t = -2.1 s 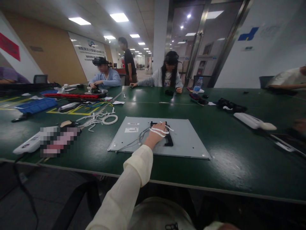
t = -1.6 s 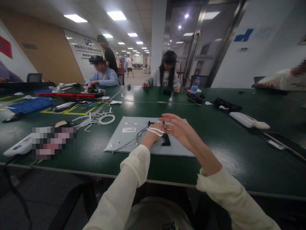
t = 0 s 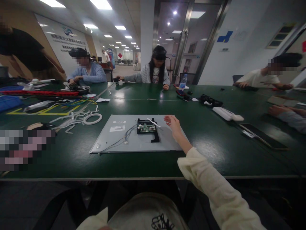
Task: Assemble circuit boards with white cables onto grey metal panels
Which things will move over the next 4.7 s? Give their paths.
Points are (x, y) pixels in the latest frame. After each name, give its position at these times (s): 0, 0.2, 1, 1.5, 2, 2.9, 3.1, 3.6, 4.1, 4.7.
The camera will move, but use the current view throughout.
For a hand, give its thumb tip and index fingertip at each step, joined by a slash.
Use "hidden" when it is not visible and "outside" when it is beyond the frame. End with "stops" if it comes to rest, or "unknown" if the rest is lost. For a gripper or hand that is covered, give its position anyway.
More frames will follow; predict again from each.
white tape strip: hidden hidden (143, 128) (142, 127) (142, 128) (142, 128) (141, 129) (141, 131) (157, 122) (156, 132)
white tape strip: hidden hidden (145, 126) (144, 124) (144, 125) (144, 126) (144, 125) (142, 127) (124, 125) (139, 135)
right hand: (170, 116)/(166, 118) (169, 116)/(166, 118) (158, 126)/(156, 125) (159, 127)/(156, 125) (160, 126)/(158, 125) (163, 127)/(159, 129) (163, 124)/(159, 125) (150, 128)/(152, 134) (162, 121)/(164, 128) (160, 129)/(165, 134)

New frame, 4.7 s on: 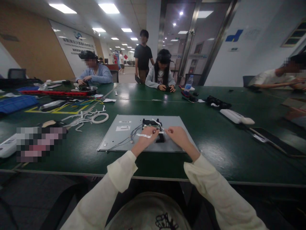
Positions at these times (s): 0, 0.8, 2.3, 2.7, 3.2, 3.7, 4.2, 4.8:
white tape strip: (144, 135) (147, 136) hidden hidden (136, 128) stops
left hand: (159, 130)/(157, 135) (157, 136)/(153, 137) (154, 136)/(152, 137) (136, 136)/(138, 130) (130, 135)/(134, 132) (131, 132)/(136, 129) (133, 130)/(136, 127) (133, 125)/(134, 121)
right hand: (165, 130)/(170, 136) (164, 134)/(172, 136) (171, 125)/(168, 124) (164, 125)/(161, 123) (141, 129)/(138, 128) (138, 134)/(137, 134) (135, 139)/(135, 139) (134, 151)/(130, 143)

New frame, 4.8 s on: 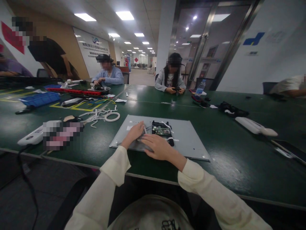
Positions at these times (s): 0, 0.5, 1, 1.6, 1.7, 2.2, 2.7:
grey metal panel: (159, 135) (162, 136) (191, 132) (227, 138) stops
white tape strip: (145, 129) (207, 121) (207, 121) (207, 121) (207, 121) hidden hidden
left hand: (143, 126)/(144, 122) (138, 123)/(139, 118) (141, 126)/(141, 122) (143, 127)/(142, 124) stops
right hand: (145, 152)/(141, 143) (145, 147)/(141, 137) (164, 128)/(164, 121) (191, 124)/(194, 121) (193, 124)/(196, 120) (197, 126)/(198, 121) (199, 126)/(202, 123)

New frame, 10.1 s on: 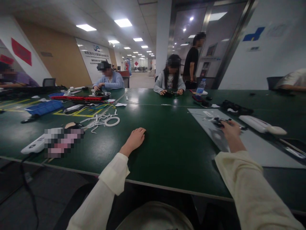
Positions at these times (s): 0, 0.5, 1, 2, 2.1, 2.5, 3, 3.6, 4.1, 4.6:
circuit board on black bracket with cables: (223, 123) (223, 123) (210, 107) (163, 127) (163, 128) (162, 129) (162, 128) (162, 128) (163, 126) (164, 126)
left hand: (144, 135)/(147, 131) (144, 135)/(147, 131) (144, 135)/(147, 131) (146, 128)/(148, 130) (146, 128)/(148, 131) (144, 127)/(145, 129) (145, 128)/(144, 129) (146, 130)/(144, 129) (147, 130)/(147, 127) (143, 125)/(142, 123)

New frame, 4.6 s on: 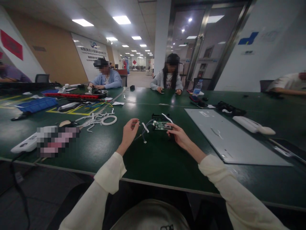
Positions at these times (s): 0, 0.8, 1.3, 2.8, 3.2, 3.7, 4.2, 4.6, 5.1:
grey metal panel: (228, 134) (228, 134) (228, 134) (228, 134) (228, 134) (228, 134) (222, 133) (198, 131) (169, 139)
circuit board on black bracket with cables: (161, 125) (159, 126) (158, 127) (156, 124) (156, 126) (155, 126) (156, 125) (151, 121) (153, 122)
white tape strip: (216, 133) (216, 133) (215, 133) (144, 133) (143, 133) (143, 133) (144, 133) (139, 130) (141, 131)
white tape strip: (145, 127) (143, 121) (142, 122) (141, 123) (140, 123) (140, 123) (140, 123) (135, 121) (137, 120)
left hand: (140, 124)/(139, 122) (156, 121)/(155, 122) (154, 123)/(154, 123) (154, 122)/(154, 123) (151, 121)/(152, 123) (150, 121)/(152, 123) (150, 121)/(152, 123) (144, 117)/(146, 119) (147, 119)/(148, 119)
right hand: (168, 131)/(167, 124) (168, 132)/(163, 127) (221, 131)/(224, 132) (147, 130)/(152, 137) (192, 123)/(196, 120) (191, 127)/(194, 122) (190, 126)/(190, 123) (175, 131)/(171, 129) (158, 153)/(152, 148)

